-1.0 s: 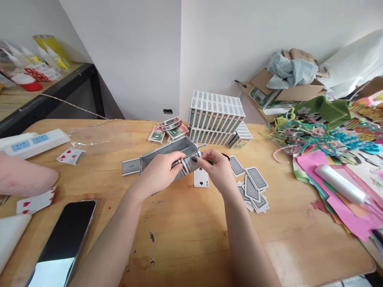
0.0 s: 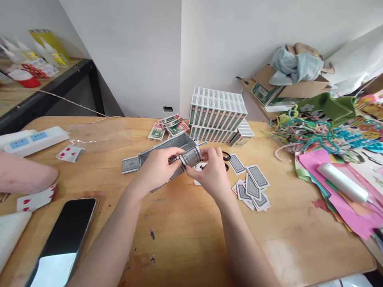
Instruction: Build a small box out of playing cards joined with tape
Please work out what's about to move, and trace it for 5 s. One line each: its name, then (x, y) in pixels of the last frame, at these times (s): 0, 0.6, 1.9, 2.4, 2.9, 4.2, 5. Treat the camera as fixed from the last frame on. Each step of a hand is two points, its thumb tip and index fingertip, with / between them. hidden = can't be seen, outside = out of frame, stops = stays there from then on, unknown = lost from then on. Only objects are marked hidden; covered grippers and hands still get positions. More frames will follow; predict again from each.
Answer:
open box made of playing cards: (171, 154) (172, 152) (172, 150) (172, 150) (176, 178) (168, 173) (168, 167)
left hand: (180, 160)/(188, 154) (184, 161)/(191, 156) (186, 159)/(191, 154) (184, 162)/(193, 154) (185, 161)/(194, 154) (186, 160)/(196, 153) (189, 161)/(197, 154)
right hand: (189, 166)/(199, 157) (190, 164)/(199, 155) (194, 163)/(199, 149) (194, 162)/(200, 151) (196, 162)/(197, 148) (196, 167)/(198, 157) (195, 166)/(200, 166)

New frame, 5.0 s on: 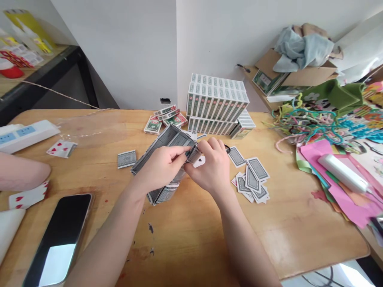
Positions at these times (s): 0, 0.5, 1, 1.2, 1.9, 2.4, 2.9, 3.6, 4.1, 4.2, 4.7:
open box made of playing cards: (164, 161) (163, 162) (163, 162) (162, 163) (161, 168) (164, 170) (164, 176) (162, 174) (163, 176) stops
left hand: (186, 155)/(194, 147) (188, 156)/(193, 162) (191, 158)/(193, 165) (189, 156)/(194, 153) (181, 150)/(184, 139) (180, 152)/(190, 147) (178, 150)/(189, 144) (172, 146)/(181, 136) (175, 148)/(185, 141) stops
right hand: (193, 160)/(198, 160) (190, 162)/(197, 162) (191, 163)/(197, 162) (191, 161)/(195, 156) (188, 160)/(188, 149) (190, 160)/(190, 151) (188, 161)/(189, 150) (186, 161)/(189, 145) (188, 161)/(190, 149) stops

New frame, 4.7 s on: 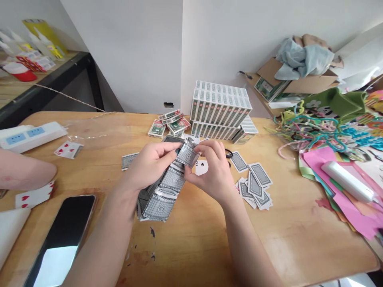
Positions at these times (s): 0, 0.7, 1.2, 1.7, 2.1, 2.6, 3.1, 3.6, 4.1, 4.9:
open box made of playing cards: (167, 180) (170, 176) (171, 177) (171, 178) (173, 179) (172, 180) (172, 180) (172, 181) (176, 183) (179, 187)
left hand: (180, 153)/(189, 147) (188, 158)/(195, 146) (192, 163)/(202, 162) (194, 164)/(203, 166) (183, 154)/(193, 146) (185, 155)/(194, 146) (183, 151)/(188, 139) (184, 152)/(191, 140) (185, 155)/(193, 146) (189, 161)/(199, 150)
right hand: (190, 166)/(194, 154) (197, 166)/(197, 157) (200, 169)/(207, 164) (200, 170)/(210, 166) (197, 167)/(198, 154) (198, 165)/(198, 158) (196, 163)/(197, 151) (198, 162)/(196, 154) (197, 163)/(198, 156) (203, 167)/(200, 165)

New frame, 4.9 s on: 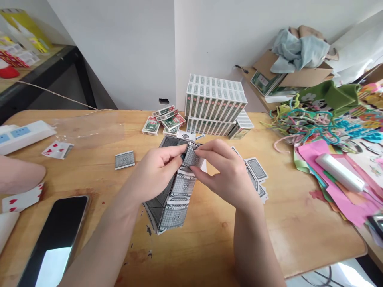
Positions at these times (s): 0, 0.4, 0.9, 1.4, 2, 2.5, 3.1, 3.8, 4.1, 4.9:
open box made of playing cards: (172, 185) (173, 184) (169, 172) (174, 182) (172, 182) (167, 187) (170, 179) stops
left hand: (183, 158)/(193, 147) (184, 158)/(193, 148) (192, 170)/(203, 165) (182, 156)/(192, 143) (175, 149)/(184, 136) (172, 150)/(180, 135) (172, 144)/(180, 132) (170, 145)/(179, 131) (169, 146)/(179, 132) (175, 149)/(187, 135)
right hand: (197, 164)/(194, 161) (199, 165)/(194, 155) (206, 168)/(200, 174) (202, 164)/(196, 154) (196, 164)/(194, 146) (193, 164)/(192, 148) (192, 158)/(189, 140) (184, 178)/(179, 165) (182, 179)/(175, 164) (186, 180)/(181, 180)

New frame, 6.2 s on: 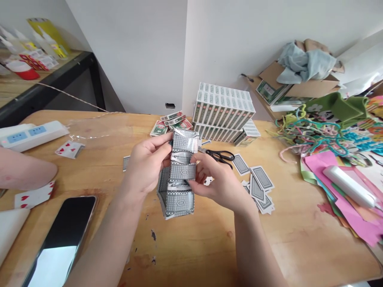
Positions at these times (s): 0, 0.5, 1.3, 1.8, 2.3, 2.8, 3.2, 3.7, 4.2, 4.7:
open box made of playing cards: (179, 175) (175, 179) (156, 177) (156, 178) (156, 179) (157, 180) (156, 180) (159, 173) (170, 164) (178, 165)
left hand: (178, 145)/(184, 132) (183, 149)/(188, 138) (156, 142)/(159, 138) (152, 154)/(151, 142) (150, 154)/(153, 144) (149, 153)/(152, 145) (145, 157)/(148, 150) (144, 152)/(150, 145) (154, 149)/(152, 138) (153, 159)/(145, 151)
right hand: (191, 185)/(190, 166) (194, 187)/(191, 174) (184, 186)/(188, 180) (182, 186)/(186, 180) (182, 187)/(187, 180) (184, 187)/(183, 179) (185, 187)/(181, 178) (204, 161)/(200, 160) (203, 162)/(210, 172) (216, 153)/(203, 163)

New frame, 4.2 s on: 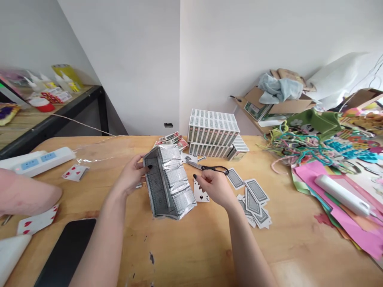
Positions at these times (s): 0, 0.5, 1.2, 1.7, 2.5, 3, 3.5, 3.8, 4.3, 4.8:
open box made of playing cards: (168, 182) (176, 182) (176, 198) (176, 205) (178, 207) (174, 188) (177, 205) (173, 195) (175, 179) (173, 179)
left hand: (154, 168)/(152, 158) (153, 177)/(146, 170) unknown
right hand: (198, 178)/(205, 187) (209, 169)/(199, 179) (199, 193)/(193, 186) (200, 192)/(194, 186) (199, 185)/(195, 181) (199, 186)/(195, 178) (193, 180)/(191, 191) (217, 176)/(216, 174) (231, 183)/(236, 177) (238, 178)/(236, 181)

